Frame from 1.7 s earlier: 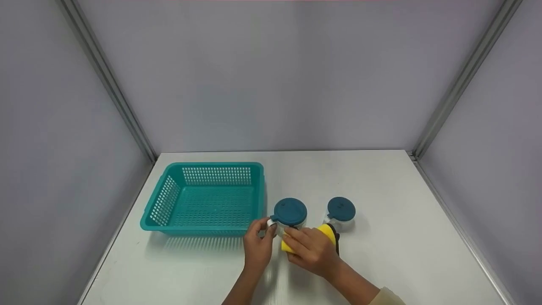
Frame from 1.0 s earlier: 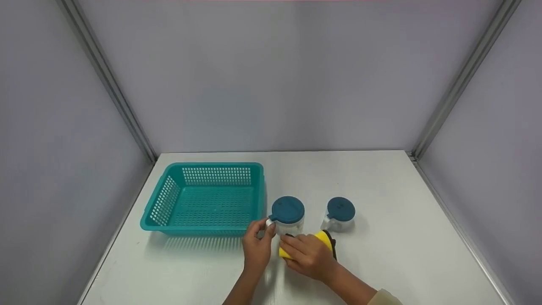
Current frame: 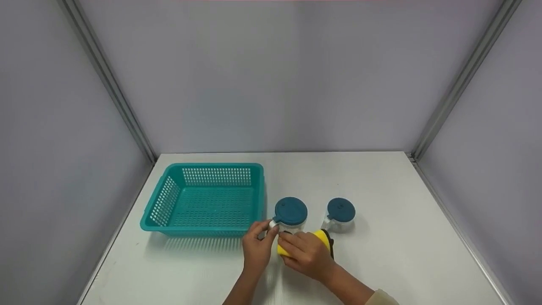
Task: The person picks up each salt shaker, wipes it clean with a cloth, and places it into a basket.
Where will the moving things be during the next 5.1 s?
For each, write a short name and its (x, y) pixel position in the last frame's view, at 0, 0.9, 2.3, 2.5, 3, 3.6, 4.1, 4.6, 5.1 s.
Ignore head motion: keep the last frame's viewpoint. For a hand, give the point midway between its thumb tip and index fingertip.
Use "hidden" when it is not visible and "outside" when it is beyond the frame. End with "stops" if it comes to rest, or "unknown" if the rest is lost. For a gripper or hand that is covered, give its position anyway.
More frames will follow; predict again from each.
clear salt shaker with blue lid: (290, 218) (289, 220) hidden hidden (289, 225) (290, 231) (290, 226) stops
yellow cloth: (306, 243) (308, 223) (304, 217) (305, 215) (315, 213) (303, 217) (312, 212) (308, 218) (307, 226)
right hand: (277, 245) (289, 220) (274, 216) (274, 216) (293, 200) (275, 213) (293, 194) (299, 204) (284, 221)

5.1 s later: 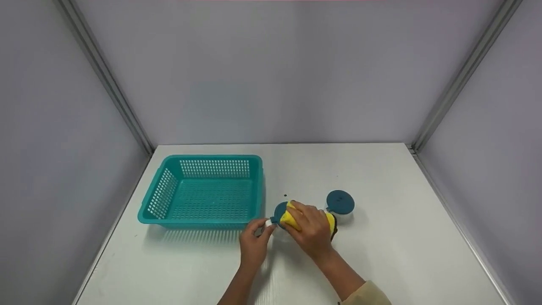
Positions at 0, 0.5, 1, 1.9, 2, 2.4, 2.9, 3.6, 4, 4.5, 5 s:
clear salt shaker with blue lid: (285, 219) (287, 221) (289, 223) (291, 225) (291, 224) (290, 221) (287, 221) (285, 219) (281, 214) (281, 212) (277, 209)
yellow cloth: (307, 219) (301, 215) (303, 205) (297, 205) (299, 204) (302, 205) (306, 211) (305, 222) (302, 229) (301, 230) (297, 230)
left hand: (273, 223) (272, 223) (275, 224) (276, 223) (276, 223) (273, 222) (269, 219) (267, 218) (264, 216) stops
right hand: (283, 214) (271, 214) (275, 199) (268, 202) (271, 198) (287, 186) (302, 185) (311, 198) (311, 203) (302, 212) (289, 224)

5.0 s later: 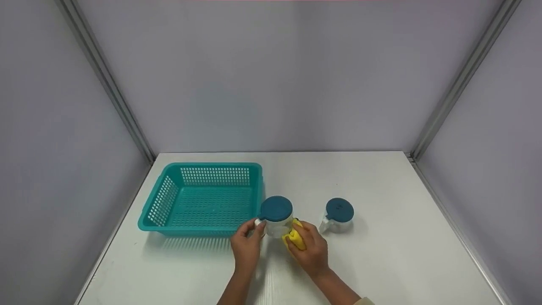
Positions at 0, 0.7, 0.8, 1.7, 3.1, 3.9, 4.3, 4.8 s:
yellow cloth: (296, 237) (305, 239) (305, 240) (304, 234) (300, 234) (299, 243) (304, 242) (311, 228)
right hand: (289, 231) (289, 237) (287, 239) (277, 238) (273, 236) (271, 244) (278, 241) (292, 224)

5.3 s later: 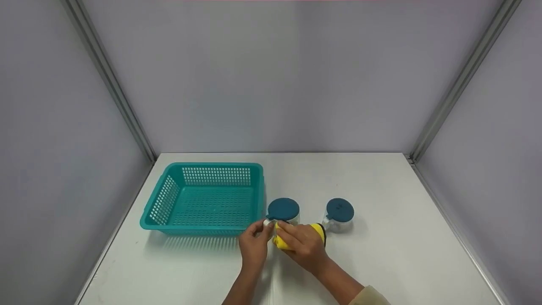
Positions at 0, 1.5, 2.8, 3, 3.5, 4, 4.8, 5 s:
right hand: (276, 234) (276, 239) (303, 222) (307, 219) (310, 215) (312, 212) stops

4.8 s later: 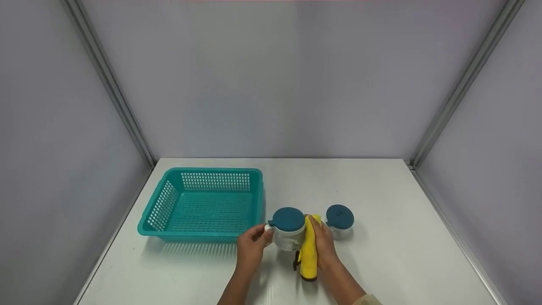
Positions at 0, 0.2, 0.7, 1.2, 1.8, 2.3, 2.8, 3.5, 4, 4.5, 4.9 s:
yellow cloth: (309, 247) (310, 247) (309, 246) (307, 245) (301, 239) (296, 244) (298, 235) (310, 230) (302, 233) (305, 243) (310, 244)
right hand: (309, 216) (308, 217) (313, 216) (313, 217) (298, 225) (276, 241) (289, 231) (314, 210) (300, 206) (299, 210) (297, 209)

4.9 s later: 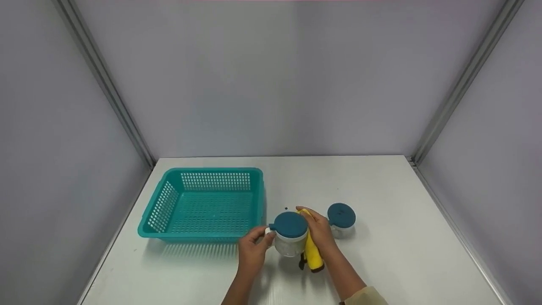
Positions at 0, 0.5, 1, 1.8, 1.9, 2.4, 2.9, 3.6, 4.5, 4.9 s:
clear salt shaker with blue lid: (290, 234) (289, 230) (286, 228) (292, 241) (292, 243) (290, 235) (286, 226) (279, 219) stops
yellow cloth: (312, 243) (308, 232) (306, 232) (310, 237) (311, 239) (311, 234) (305, 230) (300, 231) (294, 240) (297, 238)
left hand: (273, 230) (272, 227) (267, 226) (274, 229) (275, 230) (272, 226) (267, 221) (261, 218) (262, 220) (265, 220)
right hand: (299, 209) (310, 209) (302, 205) (289, 208) (288, 209) (295, 202) (307, 199) (301, 217) (274, 245) (277, 240)

